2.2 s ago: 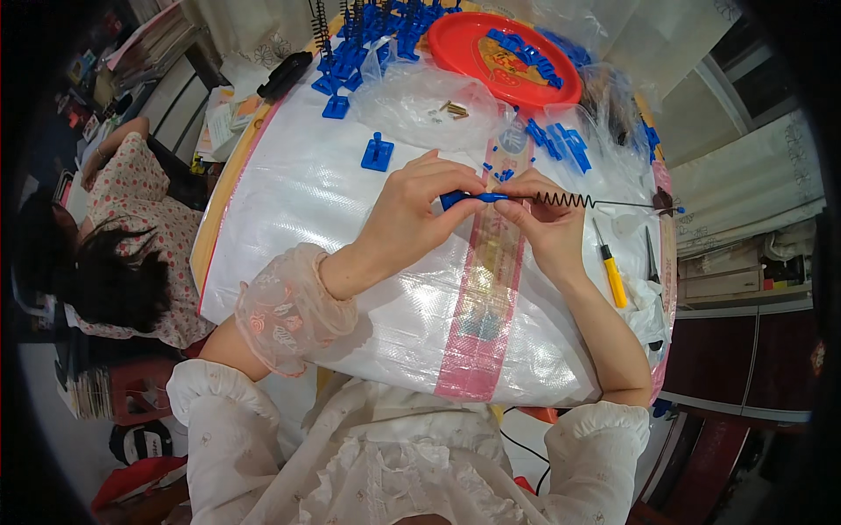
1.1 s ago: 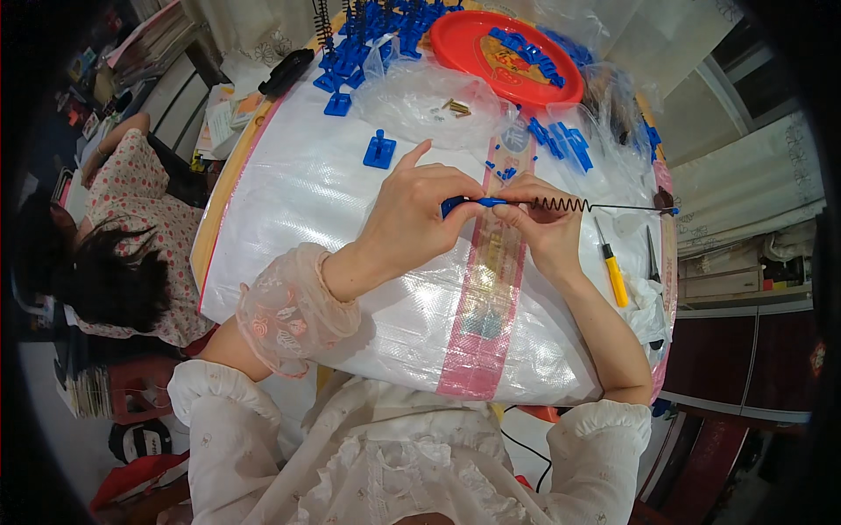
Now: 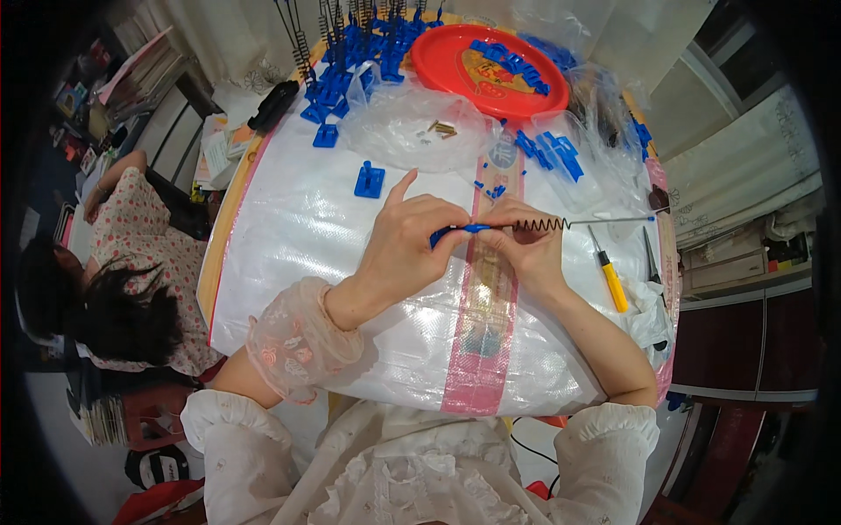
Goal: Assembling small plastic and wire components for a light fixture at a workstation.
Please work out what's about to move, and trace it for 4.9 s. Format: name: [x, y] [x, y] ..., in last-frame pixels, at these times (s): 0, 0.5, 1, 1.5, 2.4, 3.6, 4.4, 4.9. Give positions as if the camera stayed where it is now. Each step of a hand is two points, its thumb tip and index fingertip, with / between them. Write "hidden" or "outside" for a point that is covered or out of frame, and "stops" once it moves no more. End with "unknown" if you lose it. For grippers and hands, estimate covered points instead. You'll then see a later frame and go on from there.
black coiled wire antenna with blue base: [536, 224] [537, 244] [535, 238] [535, 238] [537, 225] [534, 207] [513, 182] [517, 184]

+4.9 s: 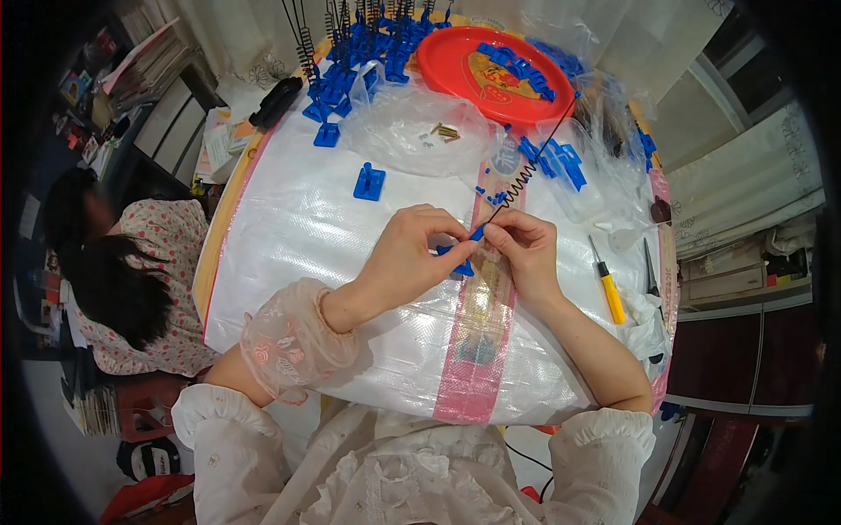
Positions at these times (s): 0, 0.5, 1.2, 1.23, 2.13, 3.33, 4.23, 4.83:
black coiled wire antenna with blue base: [515, 188] [504, 195] [498, 205] [498, 206] [481, 207] [468, 203] [457, 204] [465, 211]
white tissue: hidden hidden hidden hidden [638, 256] [638, 256] [617, 259] [640, 227]
left hand: [465, 248]/[466, 241] [466, 249]/[469, 235] [468, 252]/[466, 236] [468, 251]/[466, 235] [468, 236]/[473, 204] [470, 230]/[475, 202] [456, 230]/[462, 209] [453, 234]/[462, 215]
right hand: [484, 230]/[483, 231] [488, 232]/[487, 228] [486, 234]/[487, 228] [486, 234]/[487, 228] [487, 237]/[480, 222] [702, 190]/[697, 169] [617, 249]/[624, 252] [657, 239]/[646, 237]

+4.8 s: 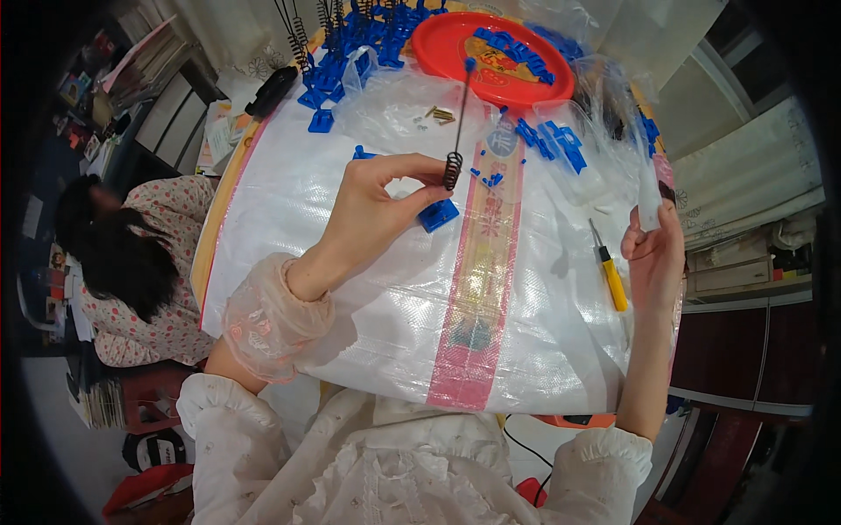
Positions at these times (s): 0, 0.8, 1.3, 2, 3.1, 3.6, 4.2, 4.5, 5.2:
black coiled wire antenna with blue base: [452, 171] [478, 196] [482, 197] [486, 199] [491, 197] [492, 194] [493, 192] stops
white tissue: [648, 197] [591, 230] [588, 228] [596, 227] [599, 224] [599, 222] stops
left hand: [440, 194]/[449, 175] [462, 221]/[470, 199] unknown
right hand: [665, 208]/[653, 206] [608, 216]/[600, 244] [605, 214]/[598, 236] [615, 215]/[606, 220] [617, 213]/[610, 218] unknown

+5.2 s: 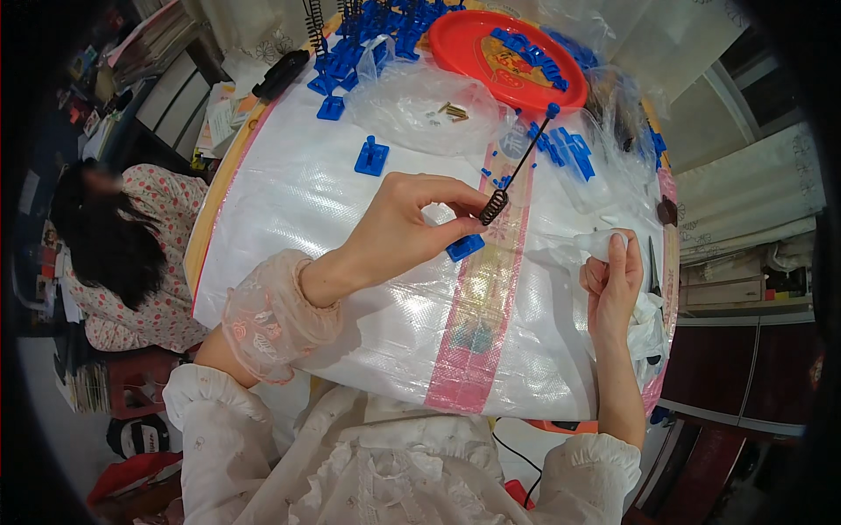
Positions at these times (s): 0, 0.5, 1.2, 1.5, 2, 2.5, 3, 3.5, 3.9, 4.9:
black coiled wire antenna with blue base: [493, 206] [494, 204] [493, 202] [492, 200] [479, 197] [477, 200] [476, 201] [484, 201] [489, 205] [493, 207]
white tissue: [598, 244] [600, 242] [658, 216] [673, 217] [662, 225] [636, 230] stops
left hand: [477, 229]/[483, 210] [477, 226]/[485, 206] [476, 225]/[484, 209] [477, 223]/[485, 210] [471, 220]/[478, 210] [469, 224]/[476, 213] [465, 224]/[474, 212] [472, 226]/[485, 208] [474, 229]/[485, 201] [452, 217]/[472, 157]
right hand: [616, 234]/[608, 236] [619, 232]/[610, 234] [667, 229]/[657, 226] [677, 225]/[674, 207] [661, 219]/[660, 213] [625, 231]/[640, 227] [656, 263]/[665, 264] [521, 241]/[531, 216] [496, 236]/[502, 202] [485, 235]/[492, 212]

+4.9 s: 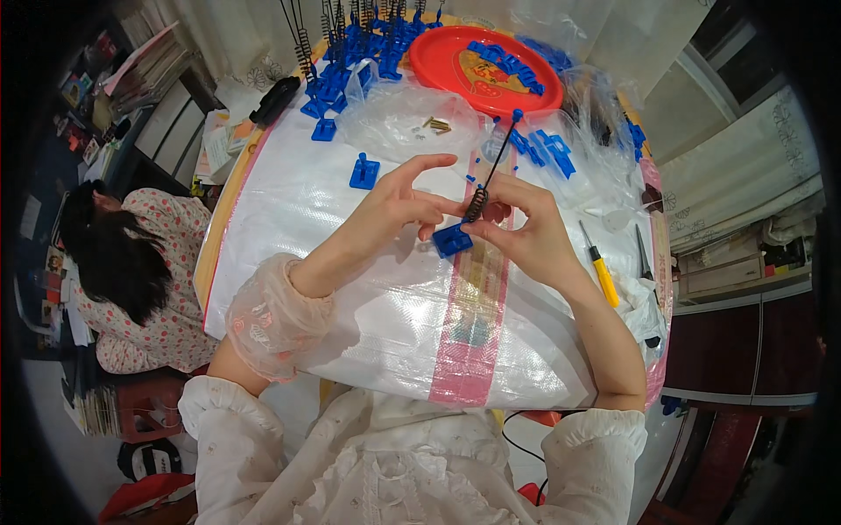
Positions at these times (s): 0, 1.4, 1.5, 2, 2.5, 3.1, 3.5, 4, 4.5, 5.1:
black coiled wire antenna with blue base: [476, 205] [481, 196] [483, 197] [481, 196] [483, 195] [483, 193] stops
left hand: [437, 216]/[454, 161] [446, 237]/[459, 190] [450, 252]/[457, 208] [454, 254]/[450, 224] [455, 254]/[451, 222] [454, 252]/[451, 219] [454, 250]/[452, 218] [456, 249]/[452, 218] [461, 243]/[457, 219] [464, 240]/[459, 217]

